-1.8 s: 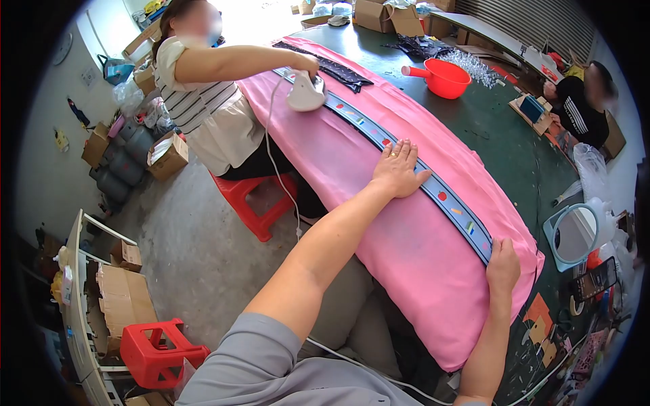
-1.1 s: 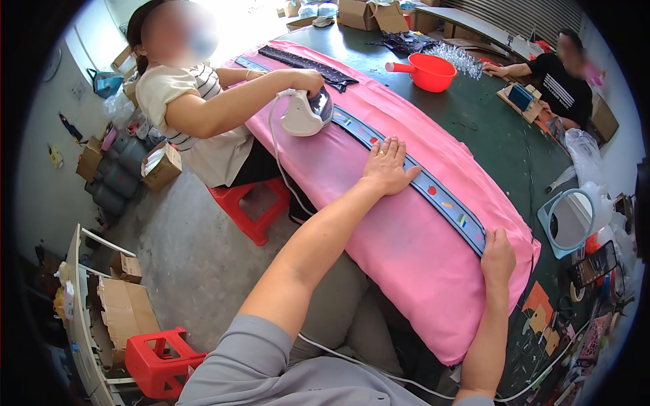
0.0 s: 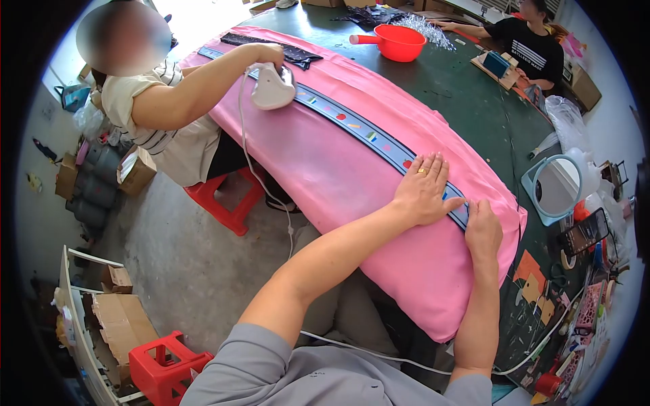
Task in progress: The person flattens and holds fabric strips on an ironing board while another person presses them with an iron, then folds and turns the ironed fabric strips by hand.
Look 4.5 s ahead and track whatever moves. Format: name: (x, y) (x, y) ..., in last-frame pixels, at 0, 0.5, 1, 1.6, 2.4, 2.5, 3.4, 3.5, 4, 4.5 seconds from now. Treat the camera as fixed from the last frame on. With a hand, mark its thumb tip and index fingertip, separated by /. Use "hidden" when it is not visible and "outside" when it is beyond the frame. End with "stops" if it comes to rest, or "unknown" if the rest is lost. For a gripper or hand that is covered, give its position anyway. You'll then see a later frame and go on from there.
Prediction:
light blue and navy patterned fabric strip: (352, 125) (382, 144) (352, 125) (279, 95) stops
light blue and navy patterned fabric strip: hidden hidden hidden hidden hidden hidden (263, 342) (257, 335) (222, 311) (269, 247)
right hand: (473, 202)/(477, 216) (473, 203)/(477, 217) (473, 202)/(477, 217) (474, 204)/(477, 215) (480, 195)/(484, 206) (480, 201)/(486, 211) (474, 199)/(479, 208) (471, 196)/(475, 205) (445, 195)/(447, 203) (308, 276)/(297, 240)

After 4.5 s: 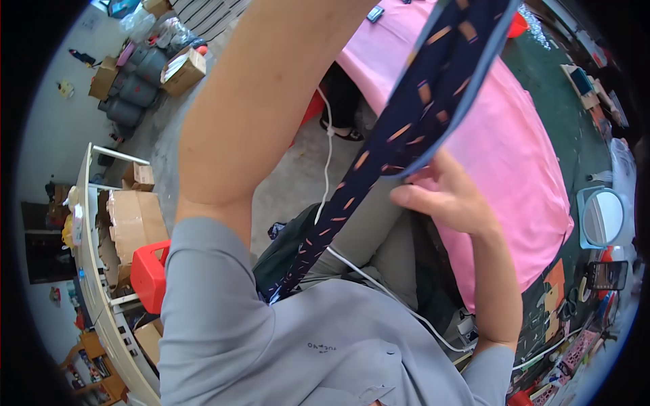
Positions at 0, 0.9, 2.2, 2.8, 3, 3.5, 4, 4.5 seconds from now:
light blue and navy patterned fabric strip: (391, 137) (443, 159) (470, 59) (478, 62) (499, 49) (441, 62) (445, 68) (447, 65)
right hand: (398, 192)/(394, 150) (514, 110)/(502, 104) (542, 158)/(533, 165) (521, 176)/(516, 172) (533, 177)/(538, 162) (532, 182)/(545, 155) (524, 180)/(522, 173) (524, 176)/(519, 174)

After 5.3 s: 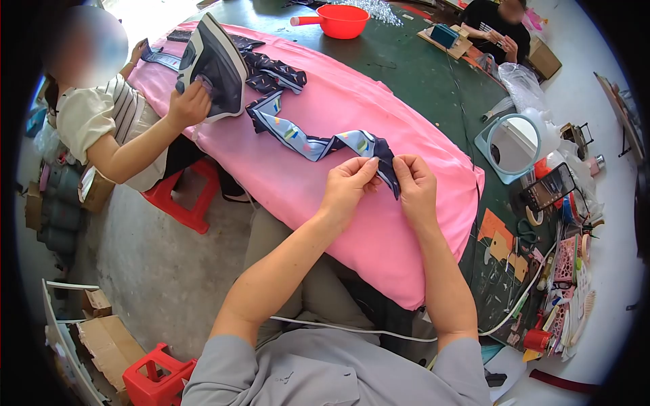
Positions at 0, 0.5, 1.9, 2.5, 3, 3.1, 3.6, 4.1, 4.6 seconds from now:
left hand: (374, 163)/(379, 166) (376, 166)/(380, 168) (360, 155)/(362, 159) (354, 161)/(352, 156) unknown
right hand: (396, 163)/(391, 165) (392, 165)/(387, 166) (430, 157)/(424, 171) (431, 156)/(426, 168) (430, 155)/(425, 166) (430, 154)/(425, 167) (430, 150)/(426, 166) (422, 154)/(420, 168) (420, 154)/(418, 168)

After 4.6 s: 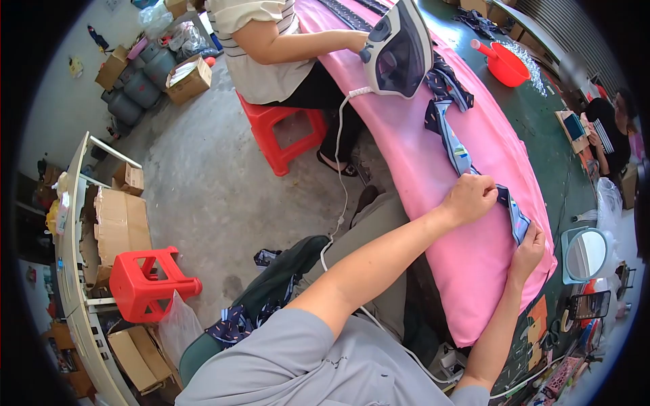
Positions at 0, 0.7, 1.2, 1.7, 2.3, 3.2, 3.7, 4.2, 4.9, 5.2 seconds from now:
light blue and navy patterned fabric strip: (440, 120) (441, 119) (444, 114) (438, 104) (445, 88) (439, 91) (439, 92) (440, 92) (448, 101) (454, 105)
left hand: (492, 193)/(489, 194) (492, 199)/(494, 196) (494, 198)/(496, 196) (492, 195)/(492, 194) (472, 172)/(466, 173) stops

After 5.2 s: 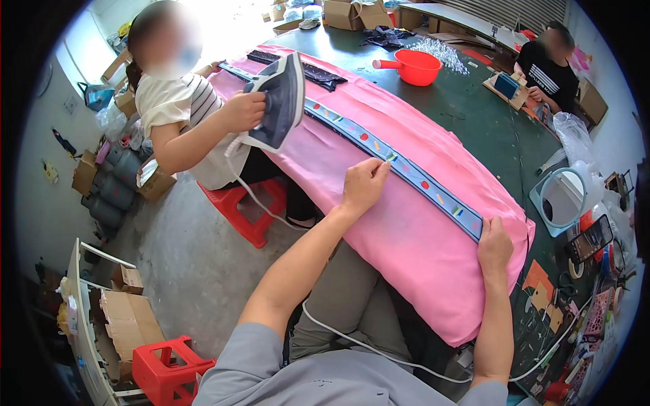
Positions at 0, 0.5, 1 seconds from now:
light blue and navy patterned fabric strip: (361, 136) (341, 124) (342, 126)
left hand: (387, 167)/(384, 174) (386, 143)/(370, 124) (387, 148)/(368, 128)

